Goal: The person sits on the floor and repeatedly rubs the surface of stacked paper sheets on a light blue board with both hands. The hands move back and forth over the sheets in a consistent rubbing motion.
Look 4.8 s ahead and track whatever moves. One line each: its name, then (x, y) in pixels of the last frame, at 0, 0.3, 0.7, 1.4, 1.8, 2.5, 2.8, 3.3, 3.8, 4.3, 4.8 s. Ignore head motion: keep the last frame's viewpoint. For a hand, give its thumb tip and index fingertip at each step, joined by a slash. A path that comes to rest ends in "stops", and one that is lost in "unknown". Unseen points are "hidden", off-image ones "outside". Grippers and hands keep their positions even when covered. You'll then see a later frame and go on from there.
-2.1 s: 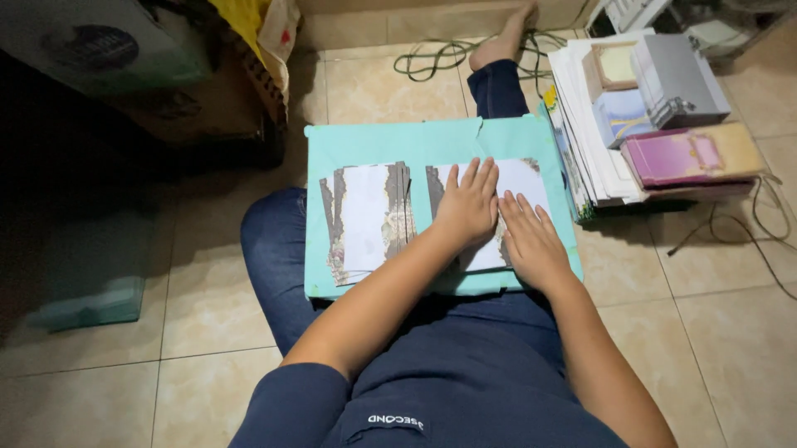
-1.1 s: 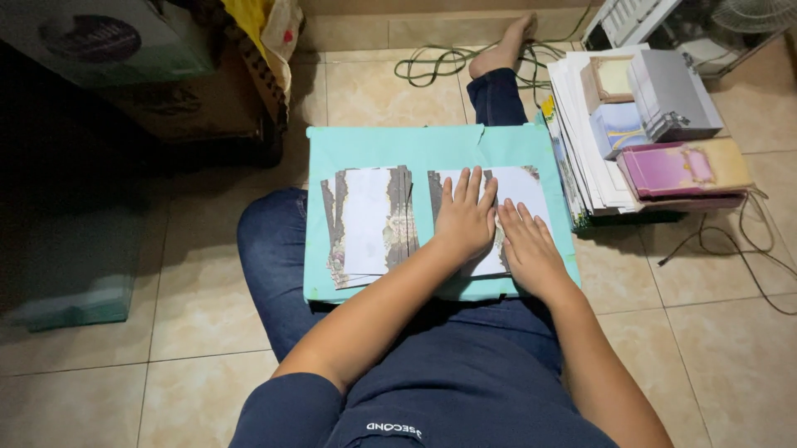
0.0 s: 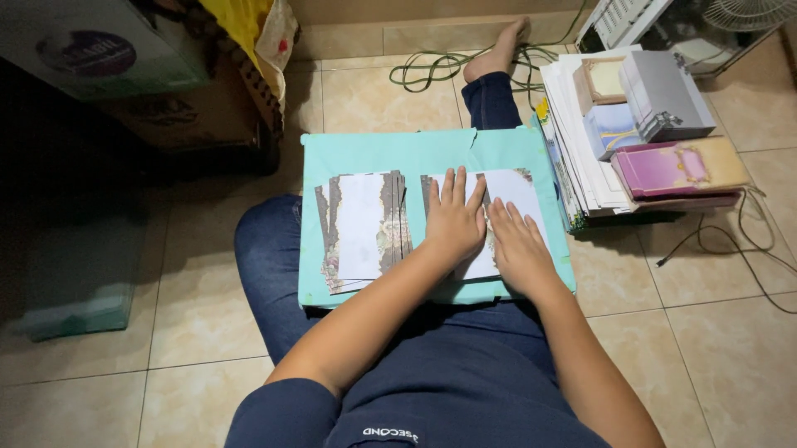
left hand: (481, 209)/(483, 182) (481, 209)/(483, 182) (480, 211)/(481, 182) (482, 219)/(471, 186) (483, 218)/(473, 185) (487, 242)/(479, 206) (483, 220)/(477, 186) (487, 233)/(484, 198) (487, 206)/(485, 175) (486, 248)/(495, 222) (492, 305)/(507, 246)
right hand: (497, 237)/(490, 207) (493, 222)/(488, 192) (497, 229)/(489, 200) (501, 251)/(485, 222) (493, 208)/(477, 182) (488, 212)/(484, 184) (493, 231)/(488, 202) (496, 225)/(489, 196) (503, 245)/(496, 216) (495, 210)/(485, 183) (507, 201)/(496, 184)

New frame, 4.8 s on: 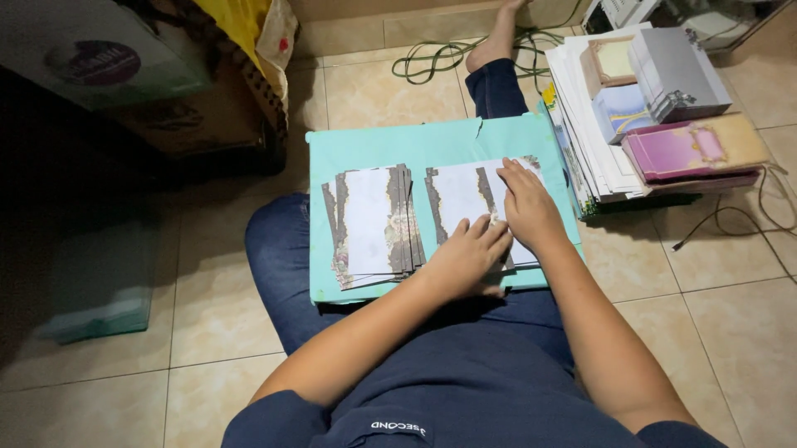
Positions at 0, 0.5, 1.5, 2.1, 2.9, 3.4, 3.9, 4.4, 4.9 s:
white card with brown floral border: (464, 217) (416, 208) (378, 207) stops
white card with brown floral border: hidden (494, 213) (484, 213) (458, 213) stops
left hand: (498, 295)/(510, 236) (443, 256)/(457, 239) (491, 229)/(490, 201) (466, 198)/(458, 165) (481, 198)/(479, 169) (483, 198)/(481, 165) (487, 190)/(485, 161) (486, 212)/(482, 180) (482, 191)/(480, 161)
right hand: (509, 190)/(498, 173) (515, 192)/(508, 176) (510, 217)/(543, 201) (494, 225)/(486, 202) (492, 190)/(483, 162) (496, 217)/(489, 189) (502, 232)/(494, 202) (495, 200)/(490, 172) (497, 219)/(491, 190)

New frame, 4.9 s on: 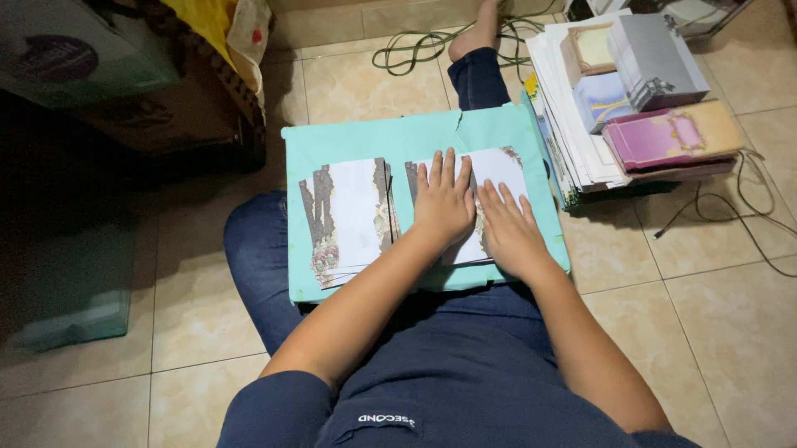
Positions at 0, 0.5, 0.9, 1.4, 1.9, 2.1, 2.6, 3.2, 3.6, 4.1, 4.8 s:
left hand: (470, 192)/(468, 161) (468, 184)/(468, 155) (470, 205)/(466, 173) (469, 203)/(460, 169) (469, 200)/(463, 165) (473, 198)/(470, 163) (474, 195)/(472, 162) (472, 207)/(465, 175) (475, 185)/(471, 155) (477, 229)/(470, 193) (476, 231)/(469, 193)
right hand: (486, 220)/(479, 190) (491, 236)/(482, 205) (485, 220)/(477, 190) (485, 211)/(466, 186) (494, 240)/(476, 210) (494, 244)/(480, 214) (490, 226)/(480, 196) (481, 187)/(471, 161) (493, 237)/(484, 208) (481, 197)/(472, 170) (487, 209)/(470, 182)

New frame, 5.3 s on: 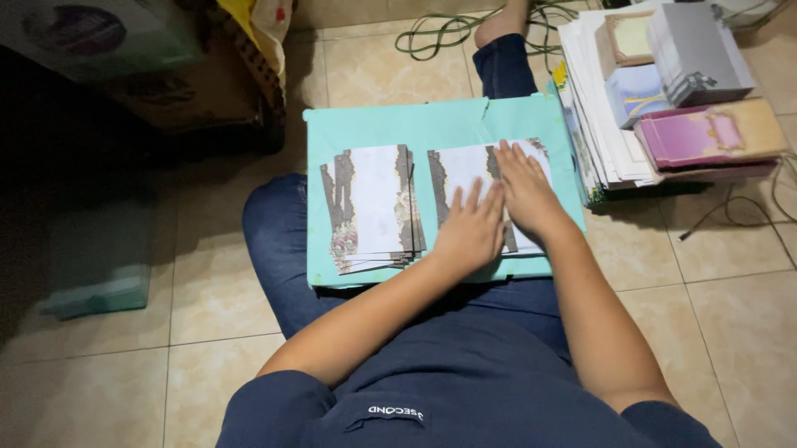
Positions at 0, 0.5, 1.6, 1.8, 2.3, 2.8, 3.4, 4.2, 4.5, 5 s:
white card with brown floral border: (471, 200) (468, 200) (392, 190) stops
white card with brown floral border: hidden hidden (498, 197) (499, 196) (492, 192) (475, 194) stops
left hand: (502, 226)/(504, 191) (476, 259)/(505, 236) (506, 235)/(505, 197) (505, 238)/(508, 202) (485, 196)/(498, 199) (484, 195)/(484, 161) (501, 180)/(492, 149) (497, 177)/(492, 147) (499, 177)/(499, 145) (496, 172)/(487, 141)
right hand: (504, 179)/(494, 150) (513, 165)/(503, 144) (555, 206)/(562, 197) (545, 212)/(563, 194) (517, 205)/(502, 190) (510, 208)/(502, 194) (513, 196)/(502, 167) (507, 195)/(496, 165) (517, 220)/(507, 188) (513, 204)/(506, 174)

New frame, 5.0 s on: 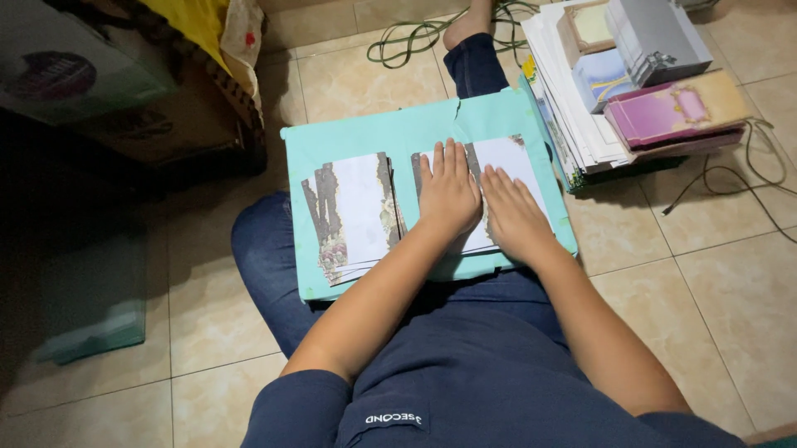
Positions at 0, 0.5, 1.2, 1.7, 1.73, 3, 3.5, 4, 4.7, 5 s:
left hand: (470, 177)/(459, 147) (470, 179)/(464, 148) (474, 188)/(471, 159) (471, 184)/(463, 154) (471, 184)/(463, 154) (474, 173)/(467, 143) (469, 174)/(460, 145) (478, 220)/(473, 184) (473, 202)/(463, 165) (471, 198)/(462, 163)
right hand: (491, 206)/(481, 177) (480, 175)/(470, 145) (485, 198)/(477, 169) (496, 225)/(477, 195) (495, 217)/(475, 188) (497, 230)/(488, 199) (484, 191)/(475, 161) (486, 206)/(476, 178) (479, 173)/(470, 147) (485, 194)/(474, 168)

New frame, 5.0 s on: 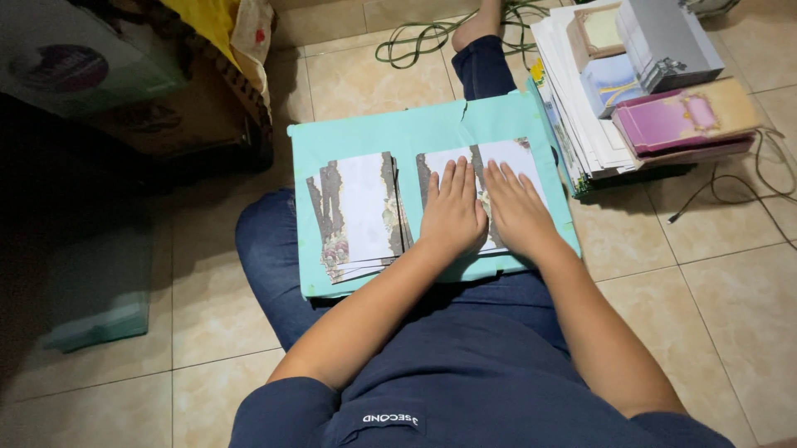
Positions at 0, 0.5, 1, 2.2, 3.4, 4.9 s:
left hand: (478, 203)/(470, 167) (480, 205)/(472, 169) (481, 187)/(476, 154) (480, 202)/(476, 166) (481, 207)/(472, 172) (495, 227)/(497, 200)
right hand: (493, 199)/(483, 172) (489, 191)/(481, 162) (502, 234)/(493, 203) (494, 212)/(483, 182) (499, 228)/(482, 197) (508, 173)/(493, 156)

